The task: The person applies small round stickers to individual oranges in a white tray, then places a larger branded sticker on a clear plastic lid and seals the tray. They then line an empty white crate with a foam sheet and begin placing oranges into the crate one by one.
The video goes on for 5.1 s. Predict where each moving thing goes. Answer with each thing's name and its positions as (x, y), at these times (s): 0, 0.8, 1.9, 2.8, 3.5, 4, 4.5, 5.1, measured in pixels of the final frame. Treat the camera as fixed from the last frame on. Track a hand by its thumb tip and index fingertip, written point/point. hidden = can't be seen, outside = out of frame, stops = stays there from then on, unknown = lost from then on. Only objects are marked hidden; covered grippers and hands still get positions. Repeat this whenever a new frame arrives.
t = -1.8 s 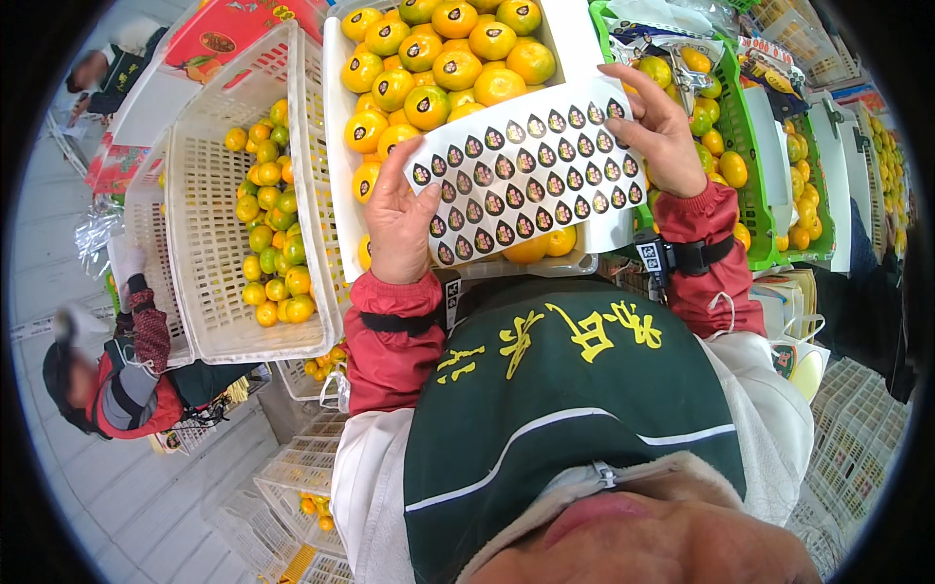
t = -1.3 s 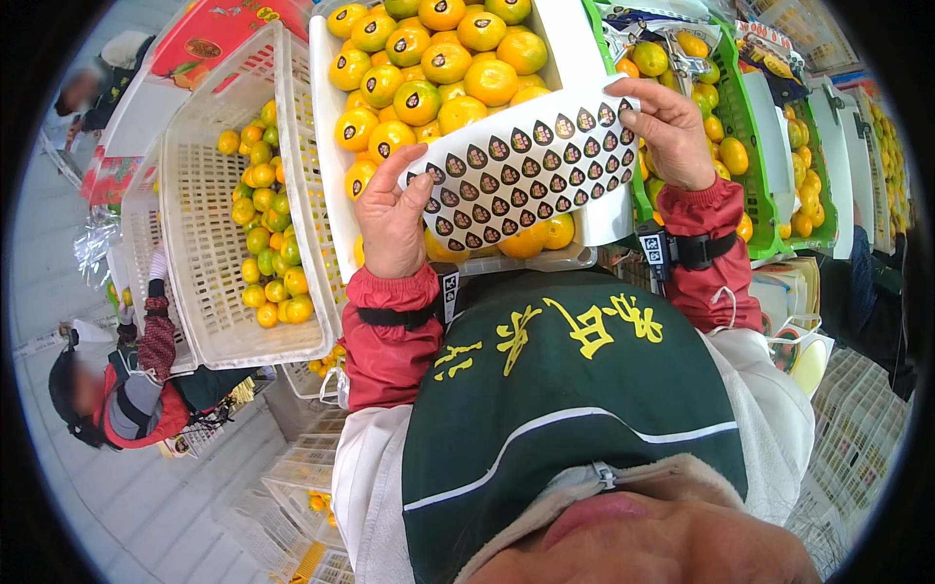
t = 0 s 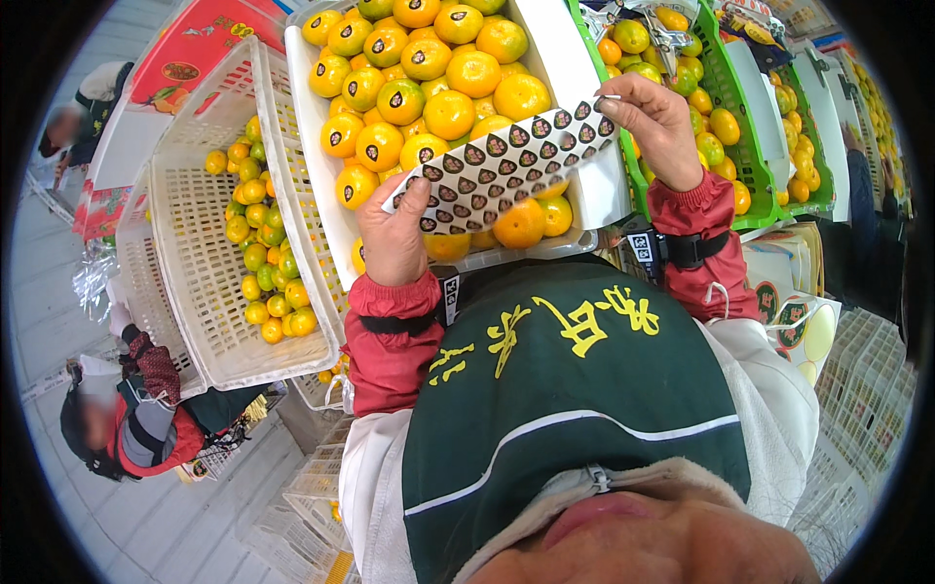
sheet of small dark stickers: (504, 171) (520, 178) (523, 193) (492, 229) (468, 218) (472, 231) (458, 219) (444, 218)
left hand: (423, 180)/(424, 166) (429, 179)/(430, 170) (447, 187)/(445, 175) (422, 229)/(422, 224) (401, 222)/(405, 210) (397, 229)/(400, 213) (388, 229)/(390, 214) (399, 215)/(402, 205)
right hand: (605, 105)/(597, 99) (605, 103)/(603, 114) (595, 145)/(586, 137) (505, 56)/(512, 54) (528, 23)/(521, 13) (462, 97)/(451, 86) (459, 73)/(427, 62) (456, 168)/(433, 156)

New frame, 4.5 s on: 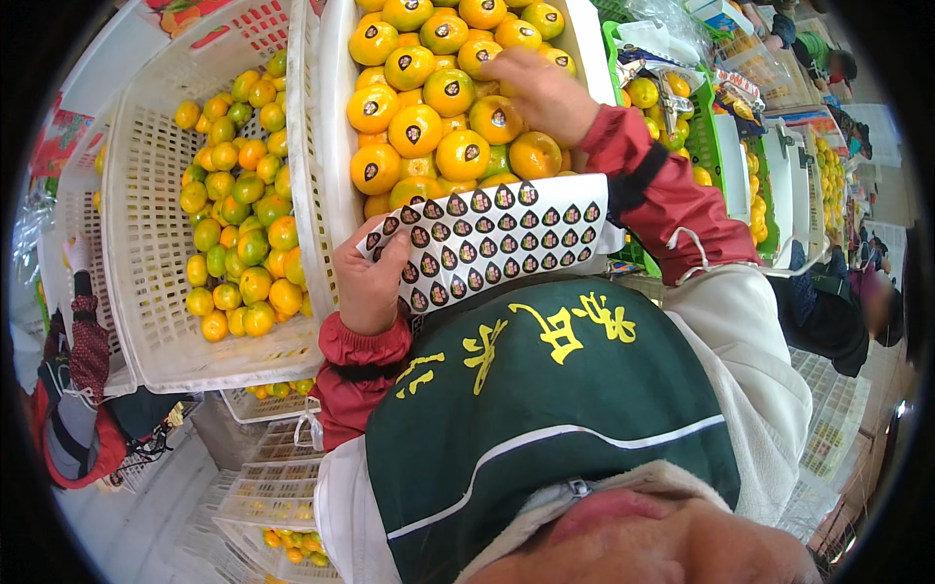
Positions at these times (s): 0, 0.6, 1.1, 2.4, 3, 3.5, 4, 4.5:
sheet of small dark stickers: (489, 238) (483, 234) (489, 260) (496, 287) (490, 303) (474, 256) (545, 243) (561, 266)
left hand: (406, 234)/(410, 217) (428, 221)/(432, 210) (430, 238)/(432, 224) (417, 272)/(420, 256) (414, 303)/(428, 296) (399, 270)/(396, 251) (507, 223)/(506, 208) (525, 234)/(527, 236)
right hand: (511, 91)/(488, 69) (512, 185)/(496, 166) (522, 223)/(524, 214) (542, 140)/(540, 124) (495, 184)/(461, 162) (562, 106)/(549, 70) (558, 194)/(545, 176) (574, 222)/(566, 210)

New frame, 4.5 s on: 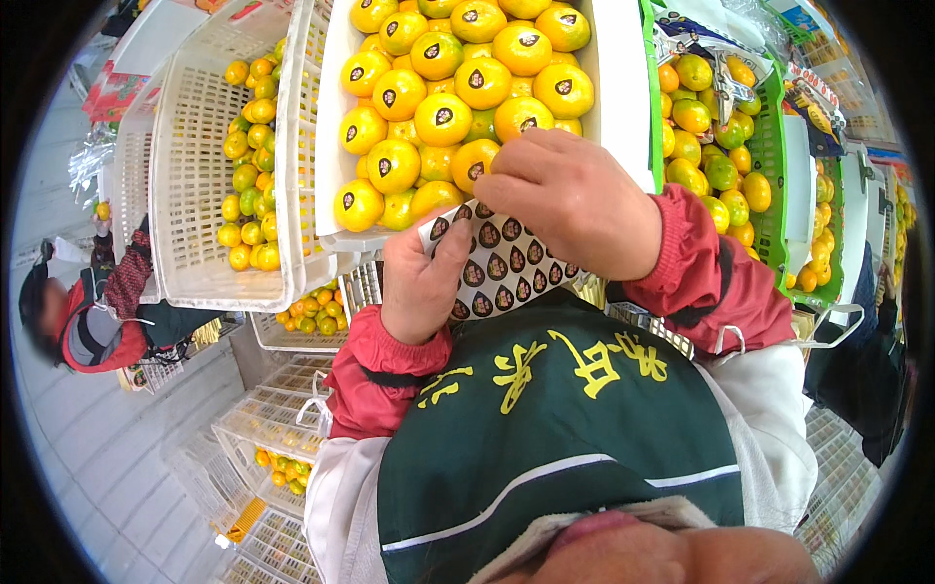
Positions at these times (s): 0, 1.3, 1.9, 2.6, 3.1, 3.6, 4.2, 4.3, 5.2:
sheet of small dark stickers: (500, 263) (416, 319) (438, 321) (445, 311) (452, 286) (443, 229) (593, 125) (702, 103) (707, 123)
left hand: (465, 220)/(477, 223) (355, 308)/(366, 297) (374, 302)/(393, 297) (367, 287)/(384, 282) (363, 269)/(381, 255) (327, 232)/(346, 216) (342, 266)/(333, 221) (341, 280)/(318, 245) (323, 241)/(333, 227)
right hand: (521, 213)/(501, 195) (483, 191)/(492, 175) (545, 225)/(537, 201) (588, 175)/(586, 130) (571, 172)/(556, 133) (572, 238)/(569, 154) (714, 158)/(709, 140) (769, 155)/(766, 144) (626, 329)/(616, 304)

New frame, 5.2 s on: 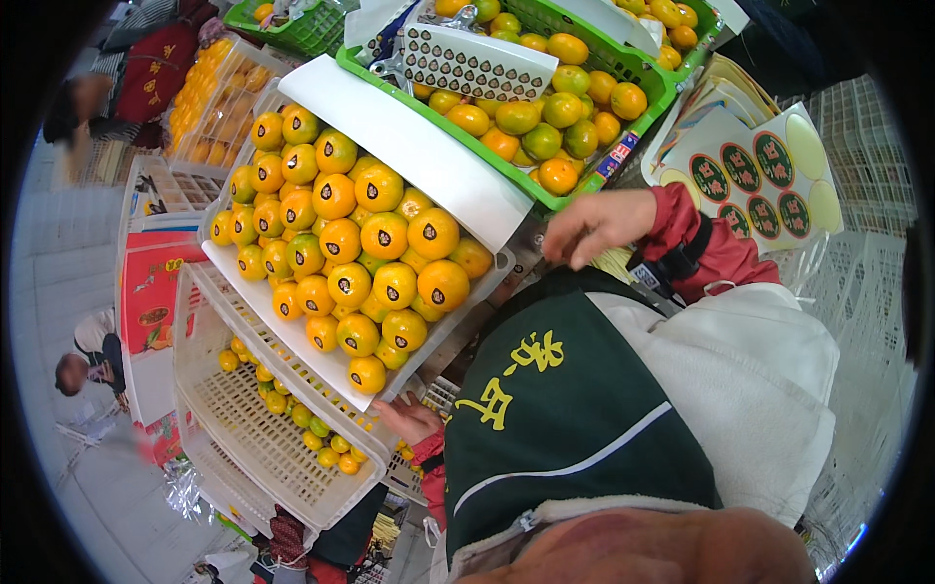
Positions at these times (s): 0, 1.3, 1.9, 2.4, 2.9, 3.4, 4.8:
white tray of oranges with red cardboard flaps: (351, 234) (349, 243) (334, 271) (326, 275) (333, 251) (335, 256) (424, 258)
sheet of large oval stickers: (752, 187) (752, 187) (752, 187) (752, 187) (752, 187) (752, 187) (778, 211)
left hand: (372, 407)/(373, 391) (357, 397)/(360, 375) (415, 389)/(371, 386) (271, 321)/(256, 297) (329, 229)/(273, 214) (372, 230)/(306, 190) (658, 241)/(683, 182)
right hand: (577, 265)/(554, 257) (475, 264)/(454, 211) (502, 233)/(485, 203) (361, 140)/(339, 139) (332, 213)/(297, 187) (333, 218)/(310, 187) (823, 191)/(825, 189)

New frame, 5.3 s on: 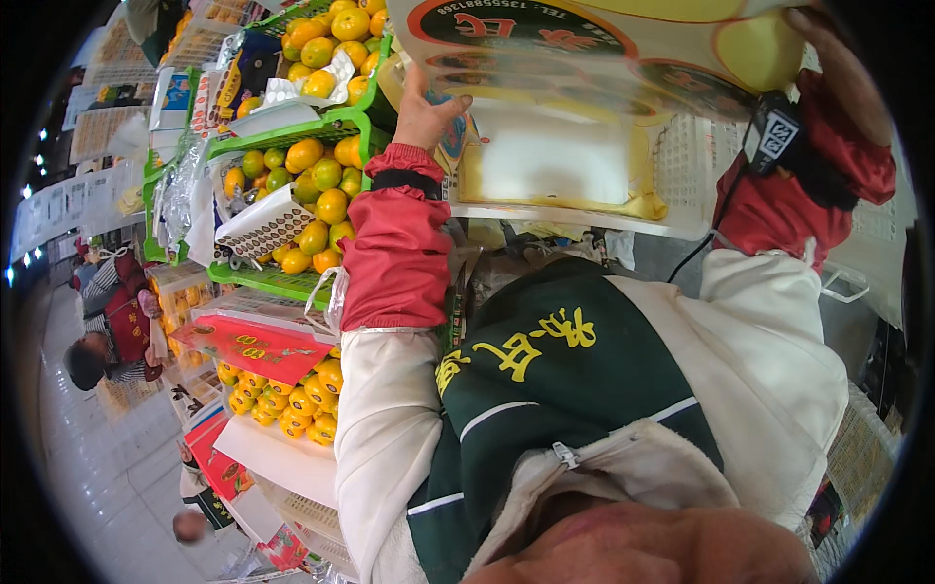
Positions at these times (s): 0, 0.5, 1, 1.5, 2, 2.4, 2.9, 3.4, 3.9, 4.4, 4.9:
sheet of large oval stickers: (599, 51) (479, 131) (450, 151) (489, 151) (528, 129) (525, 117) (530, 110) (532, 114) (537, 110) (550, 112) (564, 114)
large green oval brand sticker: (504, 133) (470, 126) (455, 158) (488, 152) (656, 45) (276, 490) (342, 510) stops
large green oval brand sticker: (511, 60) (476, 31) (455, 86) (473, 87) (489, 79) (500, 86) (502, 91) (501, 102) (500, 104) (510, 104) (521, 105)
left hand: (469, 98)/(445, 59) (426, 147)/(444, 149) (450, 198)/(466, 189) (479, 195)/(491, 178) (482, 199)/(483, 166) (479, 164)/(477, 142) (477, 135)/(479, 113) (482, 138)/(494, 133) (488, 141)/(500, 133) (498, 145)/(508, 138) (489, 128)/(501, 122)

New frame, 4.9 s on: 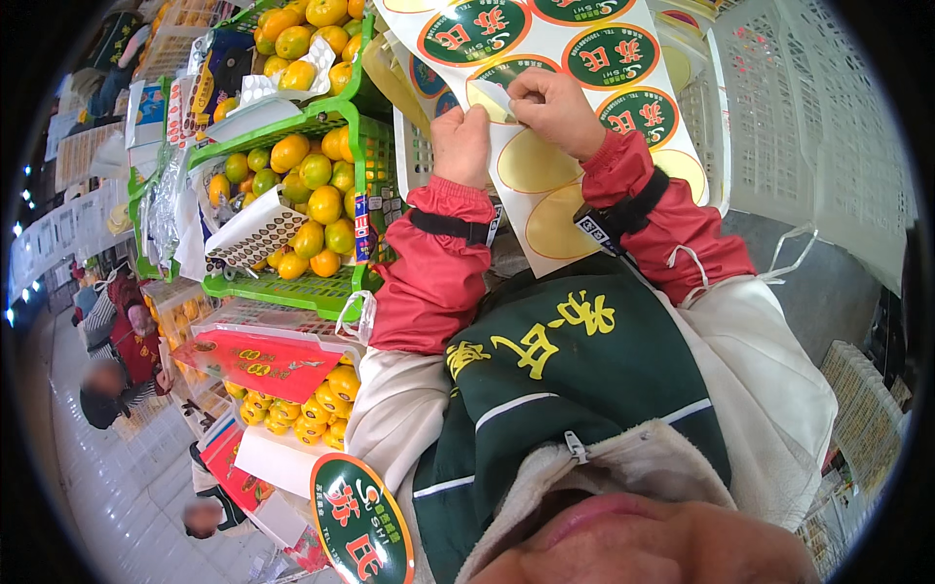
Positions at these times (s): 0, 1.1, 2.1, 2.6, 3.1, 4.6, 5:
white tray of oranges with red cardboard flaps: (289, 406) (289, 406) (289, 406) (289, 406) (289, 406) (302, 366) (299, 356)
sheet of large oval stickers: (562, 88) (566, 100) (573, 65) (548, 104) (548, 104) (548, 104) hidden
large green oval brand sticker: (511, 79) (525, 115) (692, 63) (422, 193) (327, 383) (223, 352) (220, 342)
left hand: (481, 108)/(494, 100) (493, 103)/(499, 98) (475, 45)/(474, 33) (358, 283)/(332, 162) (347, 409)/(341, 391) (285, 379)/(262, 384) (260, 359)/(244, 369)
right hand: (514, 104)/(513, 104) (503, 87)/(497, 79) (760, 84)/(754, 63) (484, 137)/(465, 134) (329, 361)/(322, 355) (209, 338)/(213, 341) (217, 334)/(220, 333)

